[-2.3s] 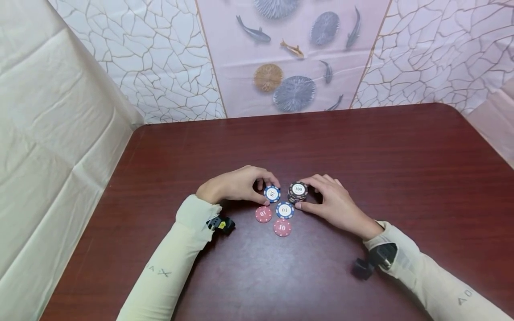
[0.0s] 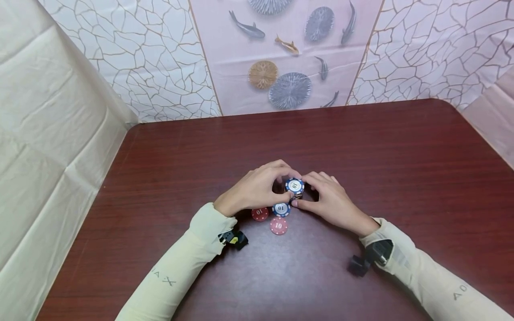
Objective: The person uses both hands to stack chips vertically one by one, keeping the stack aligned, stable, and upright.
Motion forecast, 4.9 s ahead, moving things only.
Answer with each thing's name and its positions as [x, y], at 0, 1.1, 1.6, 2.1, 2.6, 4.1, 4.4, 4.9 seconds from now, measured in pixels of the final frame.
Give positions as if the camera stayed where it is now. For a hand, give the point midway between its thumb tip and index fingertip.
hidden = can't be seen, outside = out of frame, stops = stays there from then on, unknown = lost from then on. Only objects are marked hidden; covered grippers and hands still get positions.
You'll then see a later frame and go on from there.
red poker chip: [259, 213] [260, 212] [257, 211] [263, 211] [262, 210] [283, 185] [290, 183] [294, 183]
left hand: [301, 187] [265, 212] [261, 212] [268, 213] [267, 211] [291, 186] [296, 182] [300, 184]

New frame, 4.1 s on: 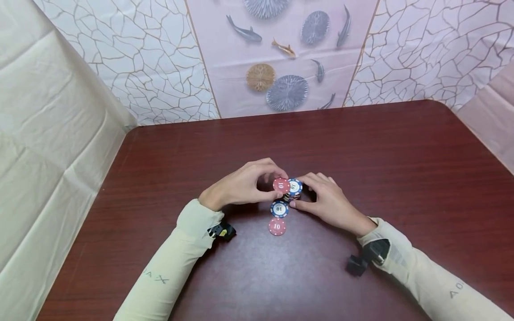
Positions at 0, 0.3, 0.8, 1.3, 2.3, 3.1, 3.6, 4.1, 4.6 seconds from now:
red poker chip: [281, 185] [287, 184] [292, 184] stops
blue and white poker chip: [279, 209] [279, 209] [279, 209] [279, 209] [279, 209] [279, 209] [277, 209] [273, 211] [271, 202]
left hand: [289, 187] [293, 183] [298, 184] [299, 186] [280, 191] [283, 208] [282, 210] [278, 211] [278, 206]

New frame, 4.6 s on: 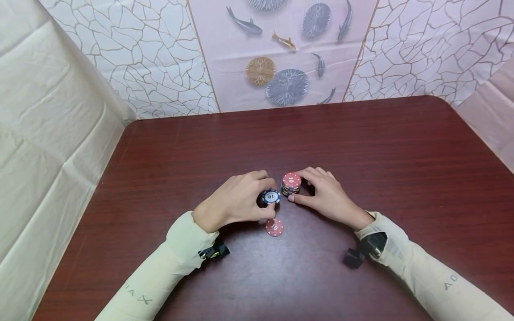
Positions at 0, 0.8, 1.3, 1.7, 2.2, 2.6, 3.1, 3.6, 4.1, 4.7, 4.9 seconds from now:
blue and white poker chip: [271, 197] [281, 176] [291, 179] stops
left hand: [277, 201] [288, 179] [298, 181] [301, 183] [294, 176] [287, 201] [277, 217] [280, 225] stops

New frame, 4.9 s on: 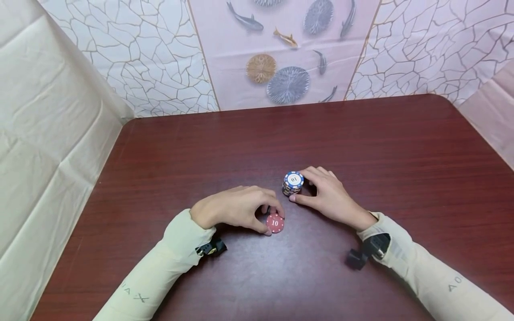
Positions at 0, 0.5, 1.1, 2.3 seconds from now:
red poker chip: [275, 223] [278, 204] [286, 175] [294, 179]
left hand: [281, 225] [286, 206] [293, 176] [301, 181]

